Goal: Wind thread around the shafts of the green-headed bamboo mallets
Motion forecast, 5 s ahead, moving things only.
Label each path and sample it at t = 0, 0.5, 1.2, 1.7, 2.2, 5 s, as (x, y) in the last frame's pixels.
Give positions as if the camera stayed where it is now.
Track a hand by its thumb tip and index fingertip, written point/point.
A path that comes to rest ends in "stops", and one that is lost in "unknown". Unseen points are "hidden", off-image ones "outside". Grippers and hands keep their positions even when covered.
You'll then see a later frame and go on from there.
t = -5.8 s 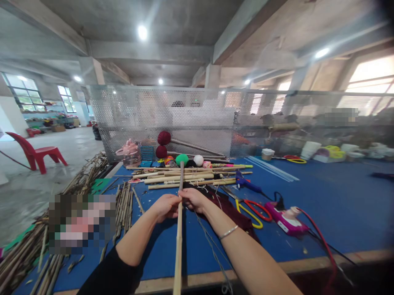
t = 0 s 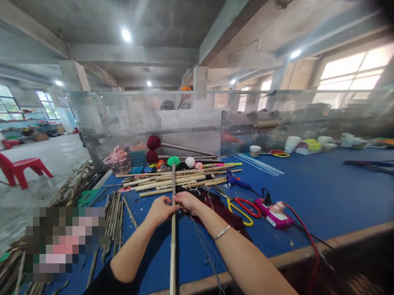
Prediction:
green-headed bamboo mallet: (174, 215) (174, 220) (173, 220) (173, 220) (174, 221) (158, 218)
grey thread: (206, 249) (205, 246) (203, 246) (202, 246) (201, 244) (196, 233)
left hand: (182, 205)/(174, 208) (176, 203)/(177, 206) (178, 205)/(171, 212) (178, 205)/(173, 211) (178, 205)/(174, 211) (165, 196)/(167, 202)
right hand: (171, 196)/(175, 201) (172, 199)/(176, 203) (169, 200)/(175, 203) (169, 200)/(174, 204) (169, 200)/(174, 204) (166, 205)/(163, 202)

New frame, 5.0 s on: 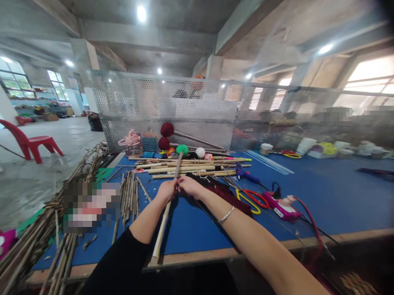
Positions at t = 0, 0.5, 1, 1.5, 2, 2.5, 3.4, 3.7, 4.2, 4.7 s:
green-headed bamboo mallet: (171, 198) (174, 200) (177, 201) (187, 198) (187, 203) (188, 194) (188, 193) (182, 195) stops
grey thread: (206, 215) (211, 215) (210, 215) (209, 211) (211, 218) (211, 207) (214, 207) (212, 210) (214, 212) (213, 214)
left hand: (178, 179)/(180, 185) (180, 183)/(182, 183) (181, 182)/(182, 187) (189, 180)/(191, 187) (190, 189)/(192, 191) (191, 188)/(192, 193) (192, 183)/(189, 189) (189, 185)/(184, 191) (187, 183)/(186, 189) (185, 181)/(185, 189)
right hand: (178, 188)/(176, 185) (180, 183)/(181, 184) (183, 183)/(183, 185) (188, 179)/(187, 183) (186, 182)/(186, 186) (187, 180)/(190, 185) (187, 178)/(186, 182) (181, 180)/(184, 185) stops

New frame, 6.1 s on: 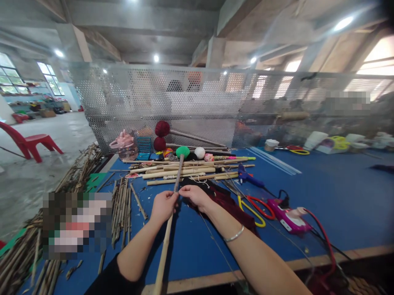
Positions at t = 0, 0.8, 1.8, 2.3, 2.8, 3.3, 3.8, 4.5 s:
green-headed bamboo mallet: (172, 211) (179, 209) (180, 210) stops
left hand: (179, 193)/(179, 199) (183, 193)/(185, 199) (183, 194)/(184, 198) (186, 197)/(186, 202) stops

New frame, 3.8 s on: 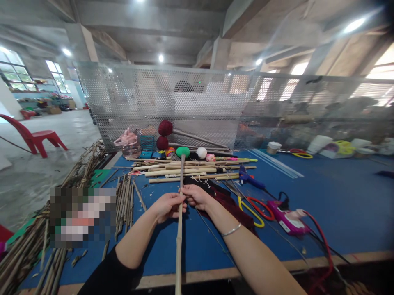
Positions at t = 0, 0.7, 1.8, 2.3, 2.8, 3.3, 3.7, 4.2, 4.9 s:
green-headed bamboo mallet: (180, 210) (182, 209) (184, 206) (183, 202) stops
grey thread: (212, 234) (211, 231) (212, 230) (208, 224) stops

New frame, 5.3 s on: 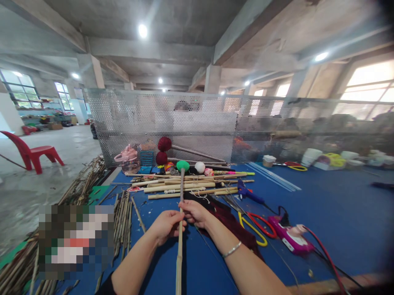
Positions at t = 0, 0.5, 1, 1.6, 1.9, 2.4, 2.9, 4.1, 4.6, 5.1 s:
grey thread: (208, 247) (209, 248) (209, 249) (209, 250) (209, 250) (208, 250) (211, 252) (211, 256) (213, 256) (214, 258)
left hand: (186, 212)/(184, 219) (187, 212)/(185, 219) (186, 210)/(183, 220) (187, 212)/(186, 219) (188, 215)/(182, 220) (186, 214)/(180, 219) (184, 211)/(178, 219) (185, 211)/(184, 218) (186, 213)/(180, 219) (174, 197)/(172, 204)

